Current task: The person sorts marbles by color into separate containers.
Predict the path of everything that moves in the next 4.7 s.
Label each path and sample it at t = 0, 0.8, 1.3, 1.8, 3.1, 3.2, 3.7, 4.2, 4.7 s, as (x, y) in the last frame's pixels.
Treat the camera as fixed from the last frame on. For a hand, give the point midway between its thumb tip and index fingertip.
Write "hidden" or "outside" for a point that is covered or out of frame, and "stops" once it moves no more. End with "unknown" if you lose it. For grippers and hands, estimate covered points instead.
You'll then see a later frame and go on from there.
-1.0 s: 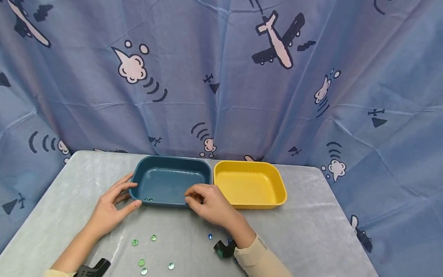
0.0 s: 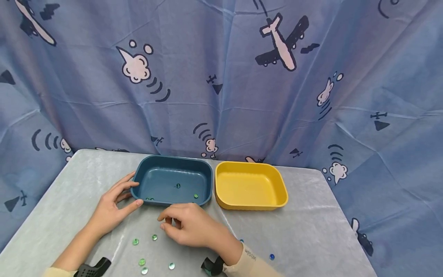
green glass marble: (154, 237) (154, 237) (155, 238) (158, 239) (158, 239) (158, 239) (157, 239) (161, 228) (173, 216)
right hand: (168, 224) (157, 241) (158, 242) (162, 243) (161, 240) (161, 240) (160, 237) (166, 225) (175, 212)

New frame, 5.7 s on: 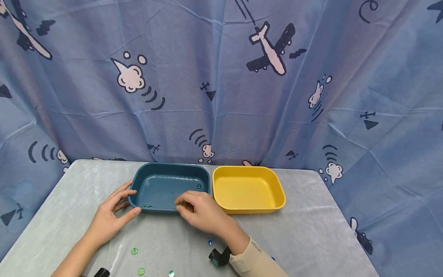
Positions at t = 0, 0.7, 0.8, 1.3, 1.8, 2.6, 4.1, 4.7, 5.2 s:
green glass marble: (179, 205) (194, 183) stops
green glass marble: (172, 273) (172, 273) (172, 273) (172, 273) (172, 273) hidden (170, 272) (169, 257) (172, 236)
right hand: (184, 206) (184, 207) (184, 207) (184, 215) (177, 241) (174, 271) (176, 273) (175, 259) (178, 238)

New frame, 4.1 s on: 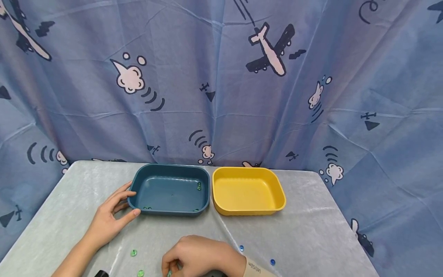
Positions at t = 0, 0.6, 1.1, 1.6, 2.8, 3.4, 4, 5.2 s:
green glass marble: (170, 274) (168, 260) (171, 238) (180, 222) (191, 202) (146, 196) stops
right hand: (176, 275) (175, 261) (178, 240) (184, 224) (196, 204) (197, 204) (196, 205) (159, 223)

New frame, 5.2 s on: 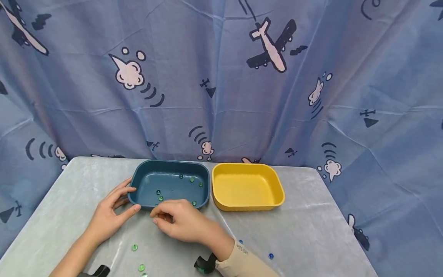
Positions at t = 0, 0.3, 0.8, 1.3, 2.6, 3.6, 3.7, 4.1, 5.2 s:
green glass marble: (134, 247) (134, 247) (134, 247) (134, 247) (133, 249) (133, 246) (133, 245) (134, 244) (151, 217)
right hand: (160, 220) (147, 225) (140, 237) (137, 244) (139, 249) (140, 246) (140, 246) (141, 243) (155, 215)

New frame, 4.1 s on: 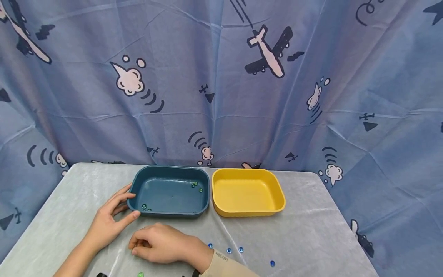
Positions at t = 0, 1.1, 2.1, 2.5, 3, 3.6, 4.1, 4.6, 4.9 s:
green glass marble: (132, 249) (148, 221) (165, 202) (166, 202) (162, 185) stops
right hand: (139, 250) (154, 221) (171, 204) (172, 202) (175, 199) (176, 199) (167, 211) (153, 239) (144, 259)

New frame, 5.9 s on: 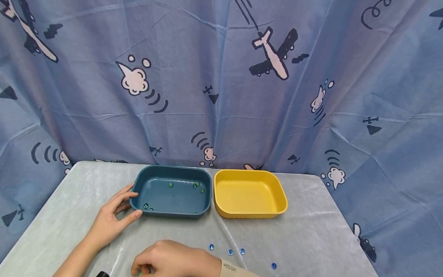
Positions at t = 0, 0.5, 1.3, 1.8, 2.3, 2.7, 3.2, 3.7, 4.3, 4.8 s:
green glass marble: (141, 273) (141, 274) hidden hidden (141, 264) (143, 253) (149, 240) (159, 223) (173, 205) (176, 203)
right hand: (144, 276) (146, 276) (148, 274) (148, 271) (149, 263) (150, 254) (156, 240) (166, 224) (179, 208) (182, 205)

